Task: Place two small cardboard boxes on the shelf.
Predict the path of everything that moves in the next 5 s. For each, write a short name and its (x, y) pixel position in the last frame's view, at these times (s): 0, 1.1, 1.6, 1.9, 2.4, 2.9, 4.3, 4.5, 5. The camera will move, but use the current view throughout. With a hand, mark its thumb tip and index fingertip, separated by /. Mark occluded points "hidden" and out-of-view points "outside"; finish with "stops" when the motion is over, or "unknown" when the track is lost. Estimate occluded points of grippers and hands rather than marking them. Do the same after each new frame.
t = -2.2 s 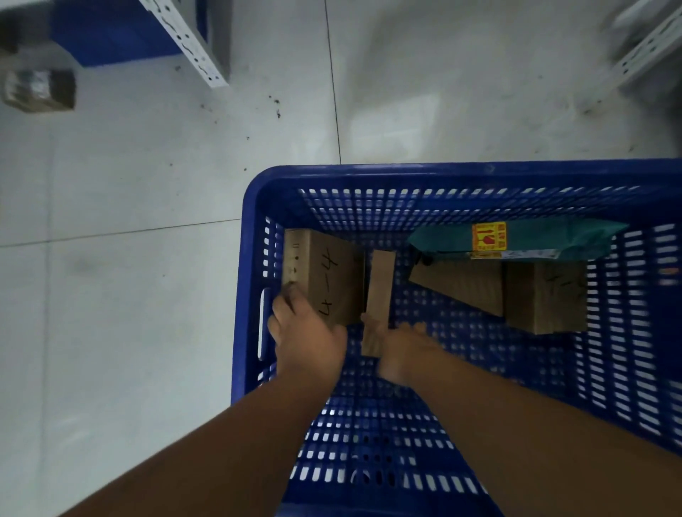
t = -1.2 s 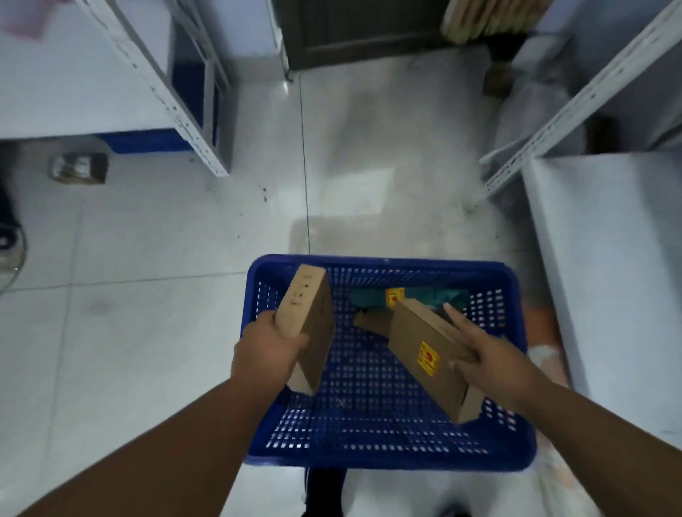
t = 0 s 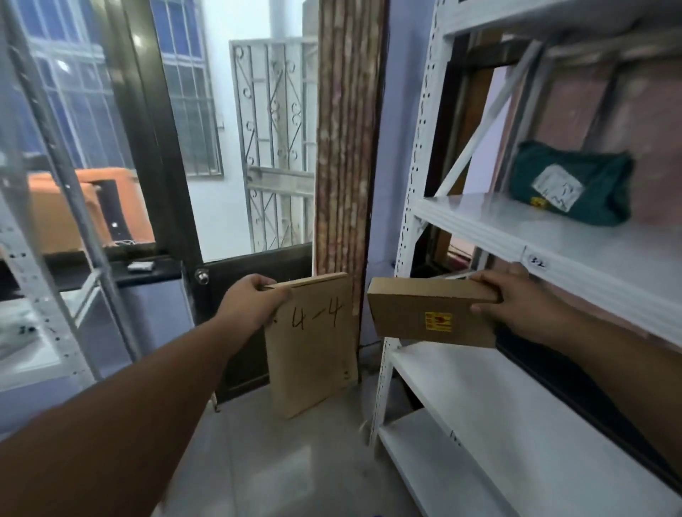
plain cardboard box marked 4-4: (311, 343) (532, 304) outside outside outside outside hidden hidden hidden
cardboard box marked 2-3 with yellow sticker: (433, 311) outside outside hidden hidden hidden hidden hidden hidden
left hand: (292, 289)/(282, 288) (545, 188)/(519, 183) outside outside unknown
right hand: (468, 310)/(465, 287) outside unknown

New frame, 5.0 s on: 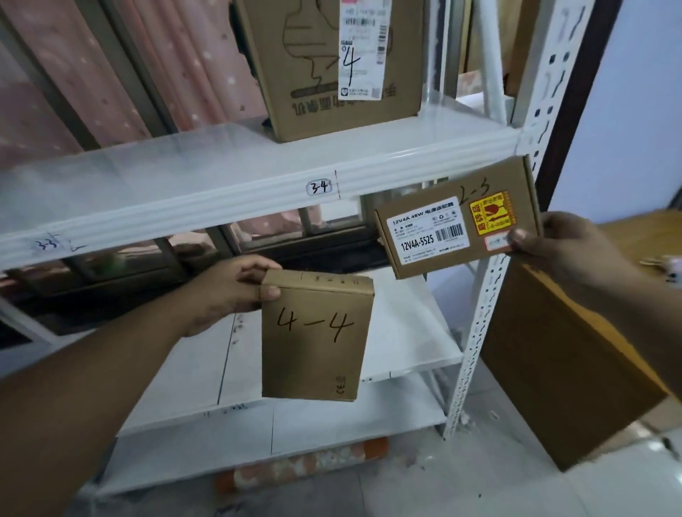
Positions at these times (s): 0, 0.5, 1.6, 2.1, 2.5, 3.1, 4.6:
plain cardboard box marked 4-4: (315, 336) (350, 296) (357, 258) (361, 248) (360, 232) hidden hidden
cardboard box marked 2-3 with yellow sticker: (458, 219) (453, 298) (413, 332) (418, 292) (392, 283) (350, 262) hidden
left hand: (278, 295)/(283, 272) (329, 276)/(323, 266) (338, 254)/(338, 236) (356, 256)/(353, 257) (354, 288)/(354, 268) (283, 295)/(298, 259) unknown
right hand: (507, 229)/(513, 230) (484, 320)/(488, 319) (443, 353)/(446, 350) (455, 315)/(460, 314) (435, 296)/(441, 293) (407, 276)/(409, 263) unknown

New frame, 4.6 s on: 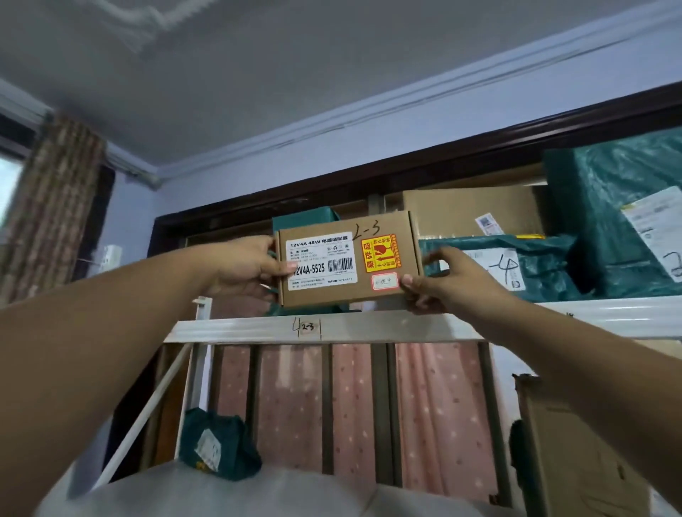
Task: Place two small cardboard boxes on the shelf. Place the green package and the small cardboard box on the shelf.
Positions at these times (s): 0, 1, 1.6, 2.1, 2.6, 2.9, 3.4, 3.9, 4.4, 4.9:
cardboard box marked 2-3 with yellow sticker: (347, 259) (323, 288) (319, 288) (301, 295) stops
left hand: (297, 270)/(303, 252) (291, 294)/(291, 290) (286, 282)/(274, 266) unknown
right hand: (402, 282)/(416, 269) (351, 305)/(365, 305) (340, 282)/(368, 255) unknown

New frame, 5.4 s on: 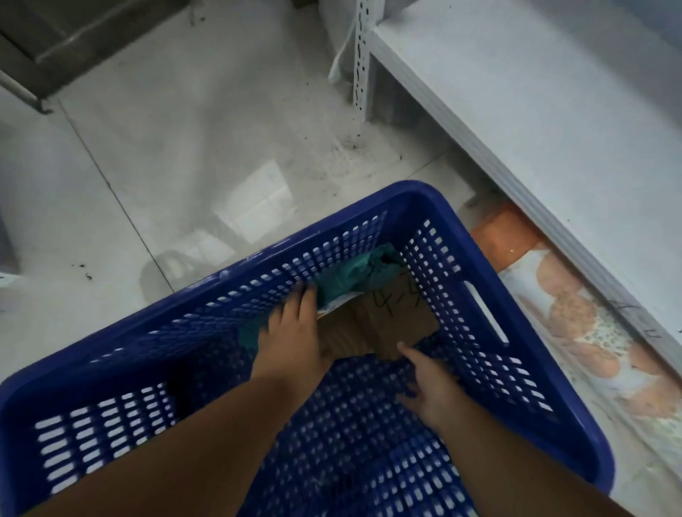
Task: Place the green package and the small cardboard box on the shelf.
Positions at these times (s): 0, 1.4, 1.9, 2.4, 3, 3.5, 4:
long green plastic package: (328, 290) (250, 314) hidden hidden hidden hidden hidden
cardboard box marked 4-3: (396, 312) (422, 327) hidden hidden hidden hidden hidden
left hand: (331, 345)/(308, 277) (233, 403)/(206, 348) unknown
right hand: (390, 343)/(398, 359) (453, 371)/(449, 368) unknown

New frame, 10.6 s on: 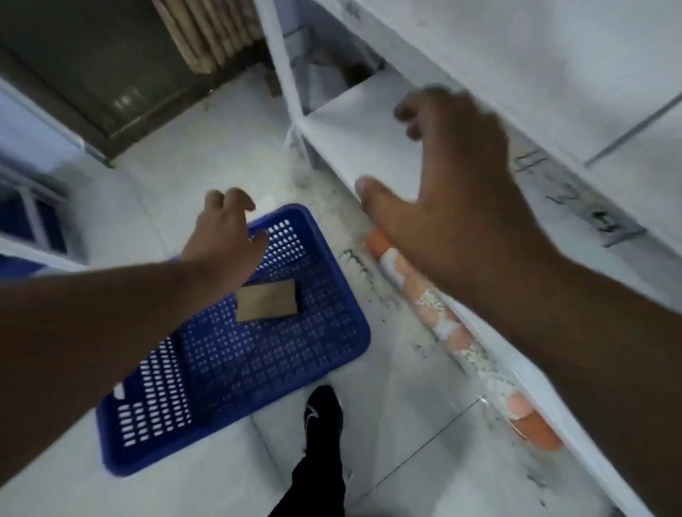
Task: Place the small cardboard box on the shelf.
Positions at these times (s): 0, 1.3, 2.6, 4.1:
flat cardboard box with white label marked 4-4: (266, 301) (260, 313) hidden hidden
left hand: (261, 234)/(251, 210) (212, 375)/(193, 360) unknown
right hand: (369, 167)/(407, 101) (269, 336)/(261, 299) unknown

